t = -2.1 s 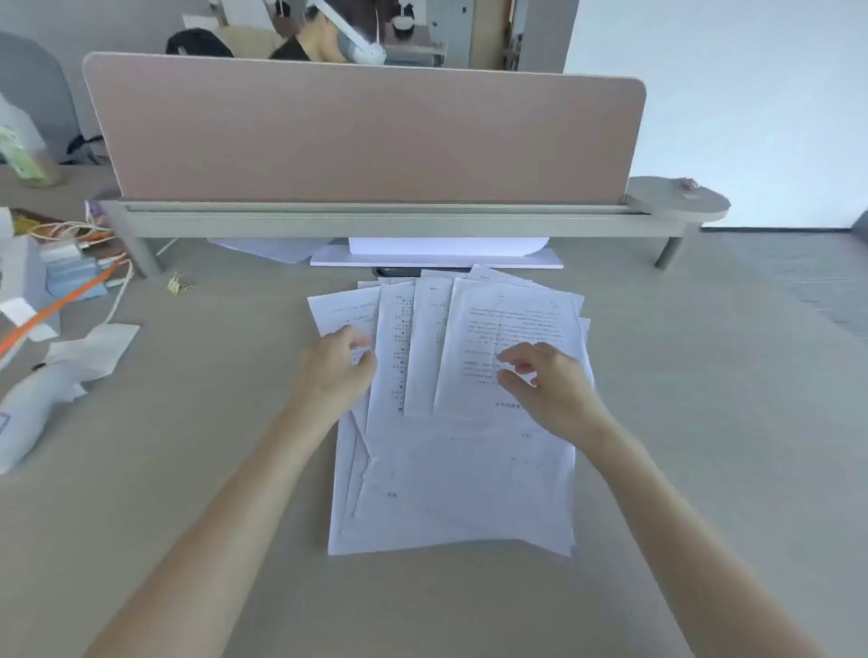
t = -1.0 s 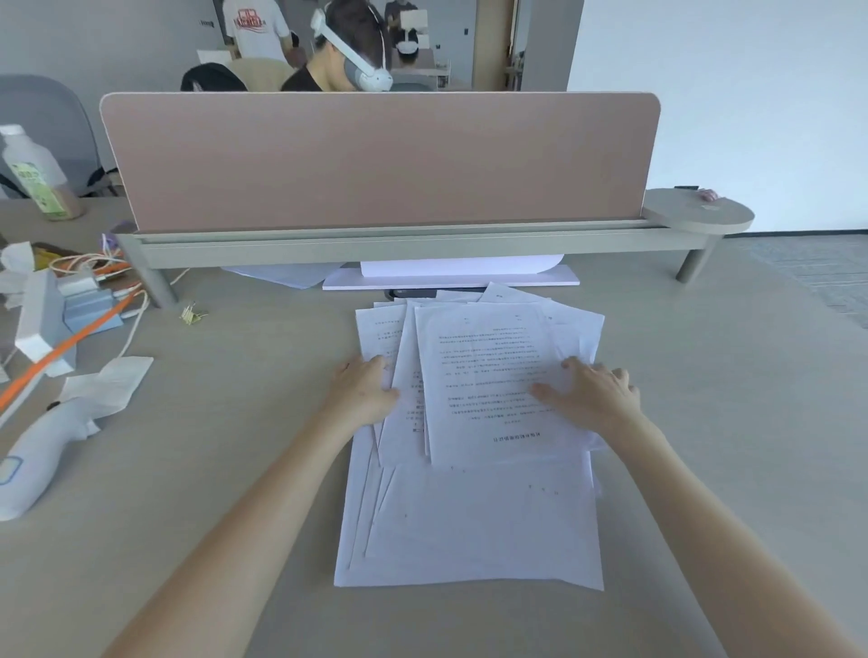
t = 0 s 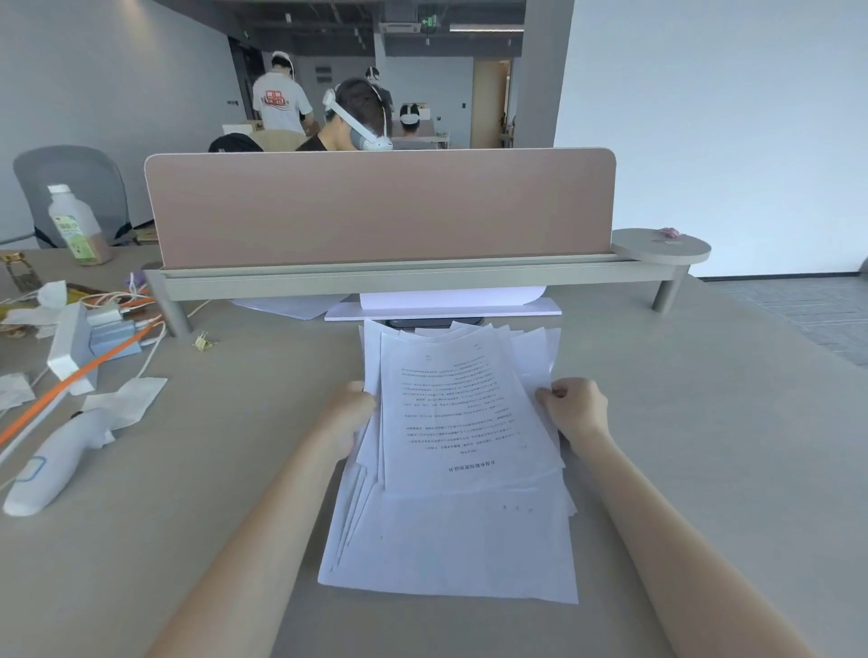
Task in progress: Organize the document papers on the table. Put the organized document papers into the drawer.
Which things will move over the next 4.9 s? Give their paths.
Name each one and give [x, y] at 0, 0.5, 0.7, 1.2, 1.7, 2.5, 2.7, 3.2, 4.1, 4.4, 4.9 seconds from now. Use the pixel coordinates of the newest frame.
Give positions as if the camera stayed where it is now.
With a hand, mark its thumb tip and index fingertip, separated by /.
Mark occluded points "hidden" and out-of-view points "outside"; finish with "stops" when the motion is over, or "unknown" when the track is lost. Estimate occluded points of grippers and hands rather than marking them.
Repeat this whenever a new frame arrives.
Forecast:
stack of white printed papers: [454, 459] [456, 454] [458, 464] [443, 430] [432, 354] [402, 277] [407, 289] [415, 315] [432, 328] [435, 326] [443, 326]
left hand: [375, 406]/[387, 400] [401, 408]/[402, 385] [396, 411]/[403, 390] [399, 388]/[388, 352] [369, 323]/[369, 284] [343, 277]/[341, 256] [348, 273]/[344, 258] [360, 254]/[351, 244] [390, 308]/[385, 303] [398, 303]/[393, 297] [416, 327]/[408, 327]
right hand: [547, 398]/[566, 406] [551, 376]/[567, 397] [554, 404]/[553, 396] [525, 361]/[541, 395] [496, 332]/[497, 299] [464, 251]/[473, 228] [460, 238]/[471, 220] [469, 186]/[493, 188] [537, 168]/[506, 203] [499, 254]/[486, 270] [482, 288]/[494, 289]

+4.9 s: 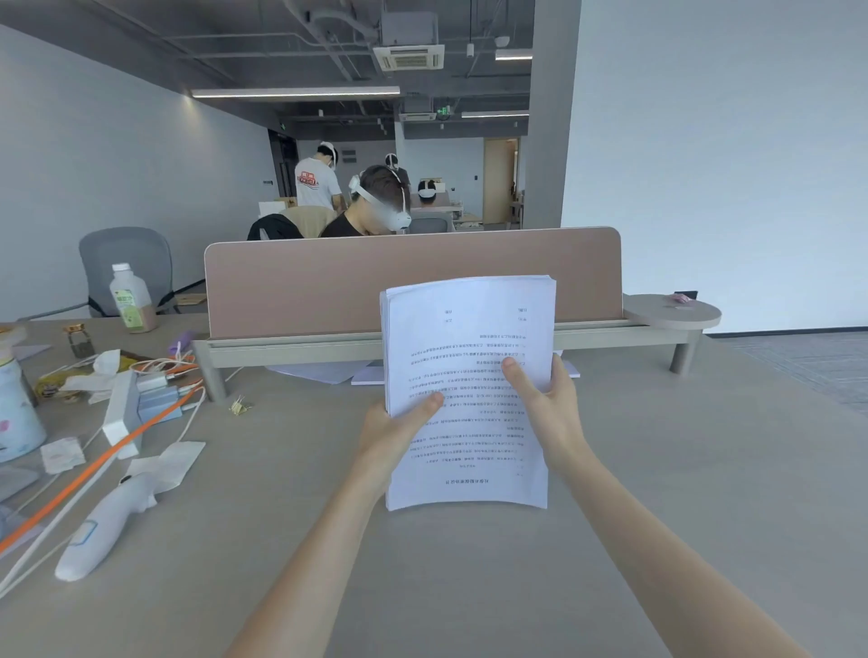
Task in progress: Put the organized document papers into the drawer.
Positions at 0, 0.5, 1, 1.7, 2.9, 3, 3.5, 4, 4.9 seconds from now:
stack of white printed papers: [468, 393] [474, 392] [472, 385] [596, 396] hidden hidden hidden hidden outside
left hand: [442, 395]/[434, 394] [441, 399]/[437, 401] [440, 408]/[437, 409] [551, 404]/[549, 409] outside outside outside outside outside
right hand: [503, 359]/[513, 358] [532, 386]/[530, 383] [525, 406]/[533, 424] [647, 414]/[651, 427] outside unknown

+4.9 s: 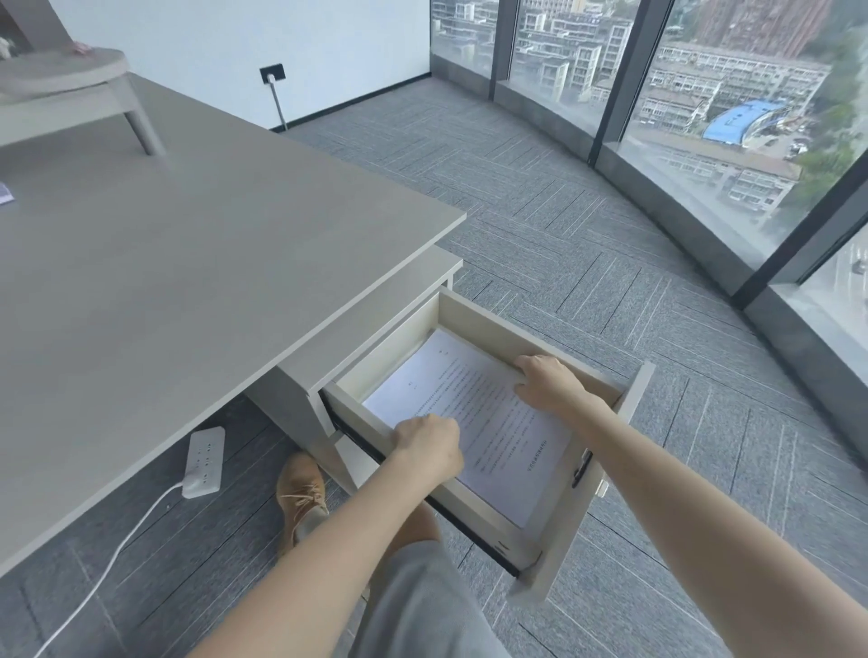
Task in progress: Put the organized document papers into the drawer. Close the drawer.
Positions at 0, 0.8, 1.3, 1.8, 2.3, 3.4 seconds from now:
stack of white printed papers: [471, 421] [471, 453] [471, 453] [471, 453] hidden hidden
light grey cabinet drawer: [484, 434] [483, 436] [453, 417] [419, 385] [398, 361] [390, 341]
left hand: [446, 440]/[441, 448] [348, 338]/[346, 274] [345, 339]/[352, 271] [343, 338]/[353, 270] [357, 317]/[354, 269] [349, 327]/[346, 269]
right hand: [526, 388]/[528, 383] [600, 495]/[630, 419] [522, 462]/[571, 385] [435, 399]/[487, 339] [381, 366]/[439, 314] [377, 347]/[396, 337]

